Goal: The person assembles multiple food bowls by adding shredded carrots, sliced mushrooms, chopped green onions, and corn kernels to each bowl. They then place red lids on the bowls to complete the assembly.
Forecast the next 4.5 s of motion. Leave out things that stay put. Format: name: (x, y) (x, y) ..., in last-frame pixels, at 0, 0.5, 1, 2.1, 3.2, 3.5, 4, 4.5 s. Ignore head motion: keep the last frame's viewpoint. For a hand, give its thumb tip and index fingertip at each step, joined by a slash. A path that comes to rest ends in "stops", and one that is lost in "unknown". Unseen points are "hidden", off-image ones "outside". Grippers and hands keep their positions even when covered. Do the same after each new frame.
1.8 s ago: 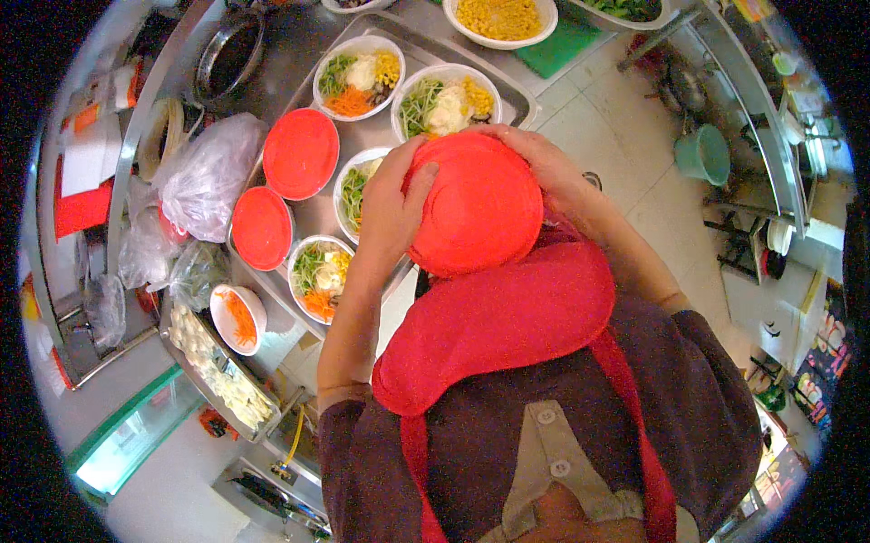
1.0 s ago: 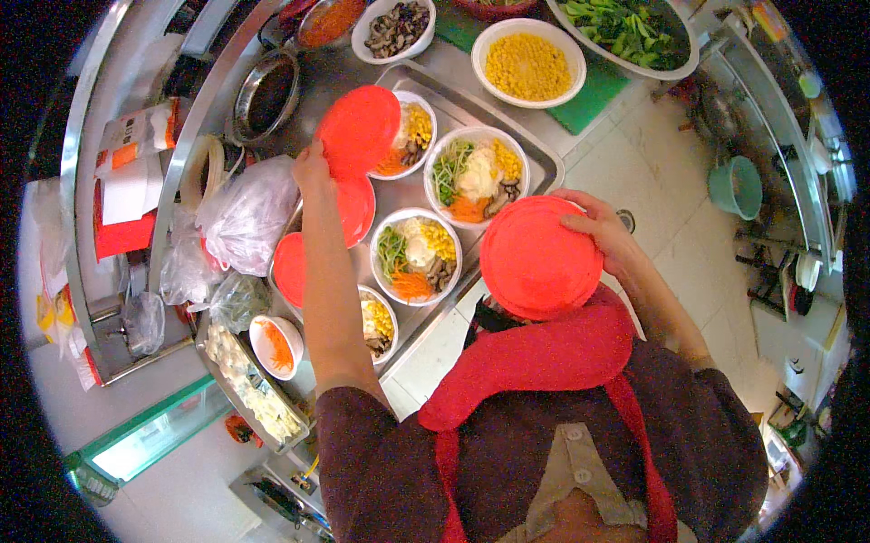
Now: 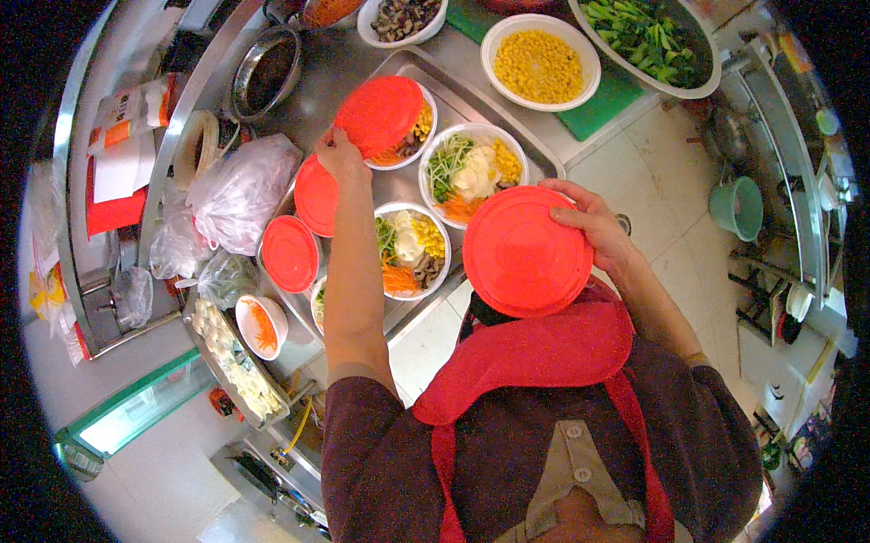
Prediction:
stack of red plastic lids: (527, 251) (527, 253) (530, 255) (523, 271) (529, 254) (528, 247) (544, 248) (562, 257)
round red plastic lid: hidden hidden hidden (479, 255) (463, 170) (470, 170) stops
left hand: (337, 129)/(334, 130) (355, 136)/(332, 140) (408, 129)/(388, 107) (423, 237)/(416, 214) (415, 165)/(404, 153) (426, 166)/(416, 155) (439, 164)/(435, 147) (523, 216)/(511, 194)
right hand: (553, 212)/(540, 186) (554, 214)/(540, 189) (558, 216)/(544, 191) (534, 229)/(521, 209) (527, 207)/(504, 192) (531, 202)/(512, 190) (542, 204)/(527, 191) (547, 189)/(525, 192)

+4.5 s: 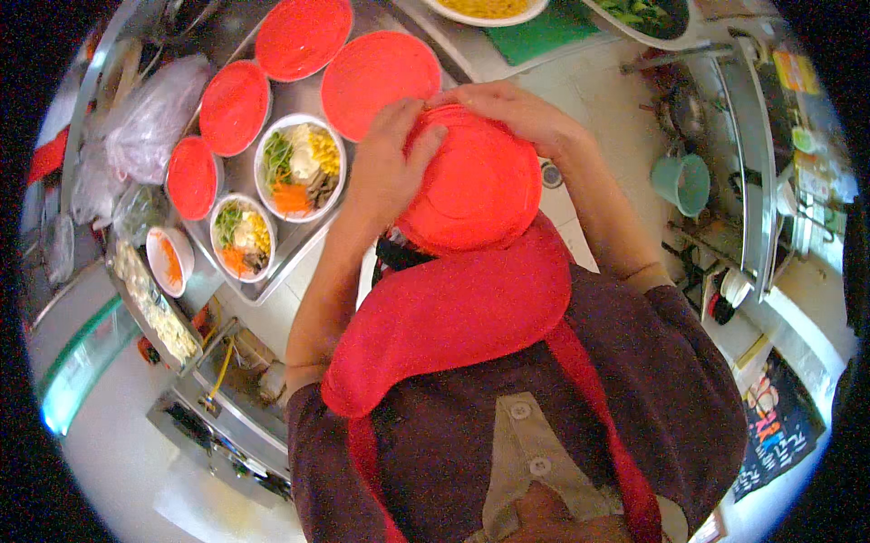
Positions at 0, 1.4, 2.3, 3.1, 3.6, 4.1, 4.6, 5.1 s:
stack of red plastic lids: (469, 179) (428, 216) (349, 258) (356, 254) (346, 256) (329, 260) (245, 265) (97, 210)
round red plastic lid: hidden (307, 158) (285, 172) stops
round red plastic lid: hidden hidden hidden (235, 239) (247, 231) (243, 236) (204, 280) (204, 280)
left hand: (426, 128)/(417, 104) (265, 155)/(255, 146) (351, 185)/(336, 157) (210, 243)/(206, 238) (223, 235)/(219, 237) (226, 240)/(216, 229) (229, 256)/(222, 236) (96, 228)/(92, 223)
right hand: (459, 101)/(434, 105) (473, 149)/(461, 132) (371, 150)/(355, 155) (389, 180)/(382, 159) (383, 183)/(377, 159) (361, 185)/(357, 163) (268, 186)/(265, 165) (332, 196)/(335, 185)

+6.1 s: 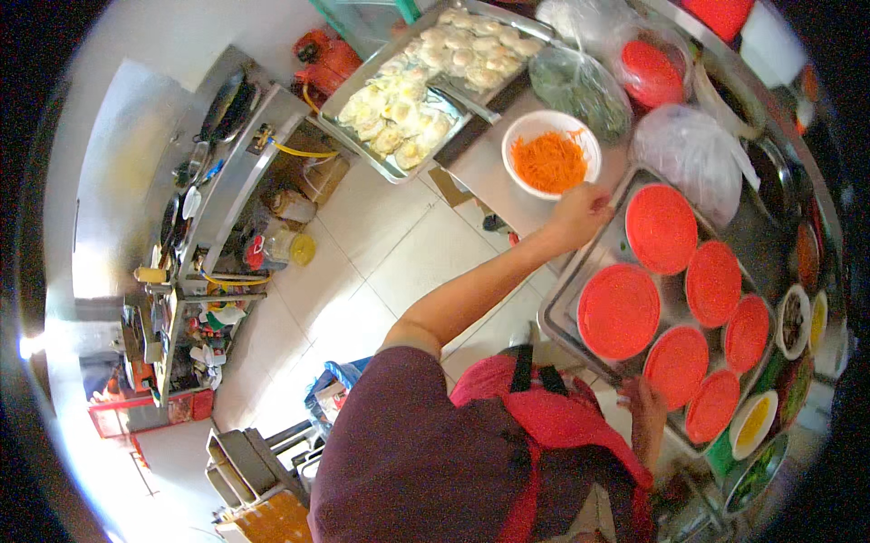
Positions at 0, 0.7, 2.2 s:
round red plastic lid: (618, 311) (613, 288) (702, 351)
white bowl of vegetables and egg: (616, 312) (603, 281) (687, 337)
left hand: (607, 204)/(605, 199) (581, 240)/(577, 227) (672, 297)/(668, 286)
right hand: (643, 380)/(635, 377) (608, 313)/(607, 310) (686, 351)/(691, 335)

